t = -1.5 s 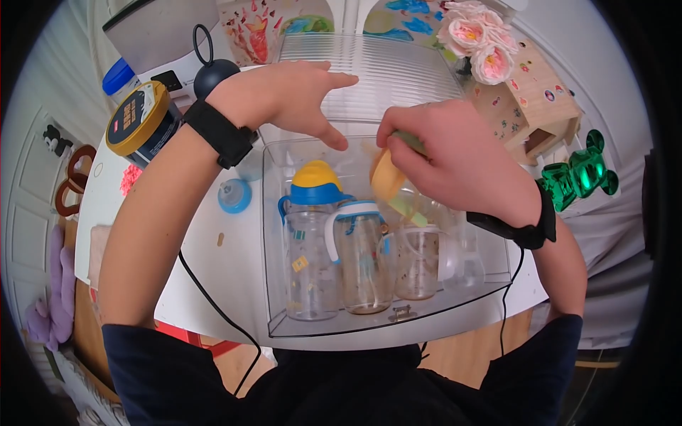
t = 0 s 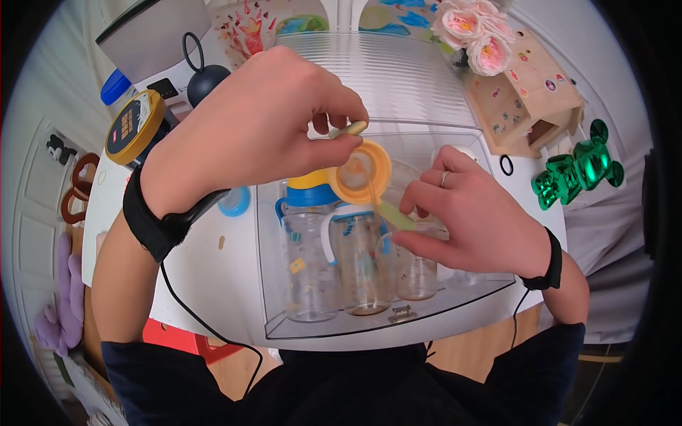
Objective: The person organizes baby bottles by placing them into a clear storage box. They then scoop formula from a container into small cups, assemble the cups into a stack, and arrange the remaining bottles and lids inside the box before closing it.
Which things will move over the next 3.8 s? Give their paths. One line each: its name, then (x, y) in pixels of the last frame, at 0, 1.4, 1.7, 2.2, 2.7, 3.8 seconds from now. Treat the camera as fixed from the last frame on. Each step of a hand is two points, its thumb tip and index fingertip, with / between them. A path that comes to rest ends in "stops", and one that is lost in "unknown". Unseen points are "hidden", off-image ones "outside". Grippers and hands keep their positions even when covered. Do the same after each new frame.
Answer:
left hand: (342, 141)/(351, 123) (299, 164)/(285, 150) (303, 190)/(293, 177) (320, 175)/(308, 162) (323, 159)/(307, 160) (330, 179)/(317, 168)
right hand: (408, 238)/(422, 214) (423, 206)/(423, 199) (421, 218)/(421, 210) (392, 246)/(386, 214) (392, 240)/(380, 188) (390, 233)/(402, 199)

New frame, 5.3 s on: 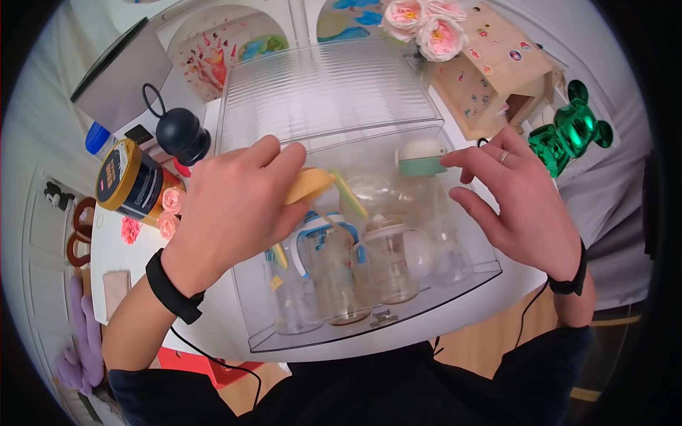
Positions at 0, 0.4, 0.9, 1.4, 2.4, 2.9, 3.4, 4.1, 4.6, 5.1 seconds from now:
orange bottle lid with green handles and straw: (307, 186) (330, 176) (324, 173) (340, 172) (329, 182) (317, 181) stops
blue bottle ring with nipple: (215, 227) (215, 227) (215, 227) (215, 227) (215, 227) (215, 227) (215, 227) (287, 268) (372, 224) (366, 227)
left hand: (292, 199)/(286, 175) (319, 189)/(302, 169) (313, 184)/(296, 160) (316, 179)/(312, 163) (315, 189)/(309, 162) (266, 186)/(264, 175) (188, 229)/(184, 219) (248, 266)/(247, 255) (343, 217)/(334, 205) (332, 220)/(334, 210)
right hand: (458, 198)/(453, 168) (455, 205)/(462, 178) (434, 191)/(437, 162) (413, 200)/(386, 180) (405, 210)/(370, 184) (395, 207)/(341, 175) (375, 206)/(311, 177) (444, 174)/(387, 124) (492, 169)/(452, 138) (476, 168)/(443, 135)

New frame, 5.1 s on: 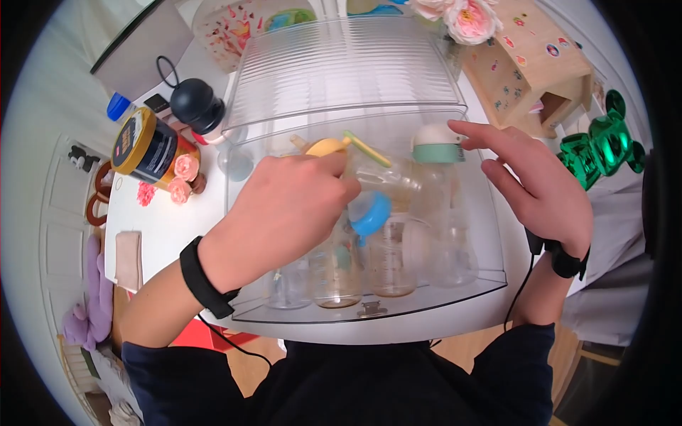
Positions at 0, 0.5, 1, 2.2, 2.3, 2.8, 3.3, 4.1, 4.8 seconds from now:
translucent pale blue bottle cap: (237, 163) (237, 163) (218, 173) (418, 194) (419, 195) (413, 178) stops
left hand: (332, 202)/(334, 191) (203, 157)/(202, 133) (220, 192)/(205, 158) (432, 208)/(404, 175) (426, 208)/(400, 170) (367, 238)/(368, 171) (265, 143)/(267, 99) (293, 117)/(290, 106) (296, 118)/(296, 108)
right hand: (496, 166)/(461, 124) (490, 180)/(459, 133) (491, 180)/(466, 139) (497, 177)/(498, 166) (495, 176)/(493, 162) (492, 141)/(488, 121) (413, 302)/(424, 245) (360, 311)/(374, 304) (374, 306)/(365, 294)

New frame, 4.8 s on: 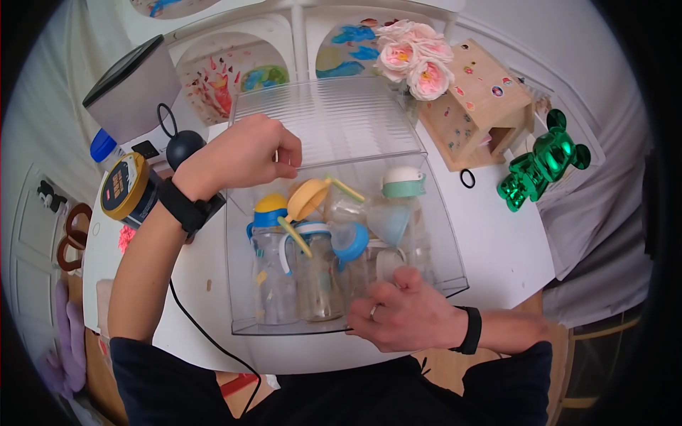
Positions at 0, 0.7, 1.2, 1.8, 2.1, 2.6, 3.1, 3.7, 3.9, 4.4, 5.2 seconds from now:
orange bottle lid with green handles and straw: (308, 198) (308, 189) (308, 188) (309, 185) (308, 182) (286, 159) stops
clear storage box drawer: (341, 258) (339, 243) (340, 242) (340, 242) (340, 242) (339, 241) (333, 216) (320, 208) (321, 208) (321, 205) (324, 185)
left hand: (291, 173)/(290, 165) (303, 177)/(288, 169) (305, 189)/(285, 167) (297, 176)/(284, 162) (296, 181)/(282, 162) (374, 308)/(379, 249) (369, 274)/(367, 214) (349, 261)/(317, 175) (347, 262)/(322, 179) (344, 262)/(328, 178) (347, 225)/(304, 146)
right hand: (372, 324)/(364, 314) (355, 313)/(369, 299) (389, 170)/(391, 146) (380, 149)/(371, 142) (381, 149)/(372, 142) (382, 150)/(374, 146) (380, 154)/(383, 150) (384, 155)/(387, 152) (388, 154)/(388, 152) (383, 171)/(380, 151) (375, 166)/(377, 149)

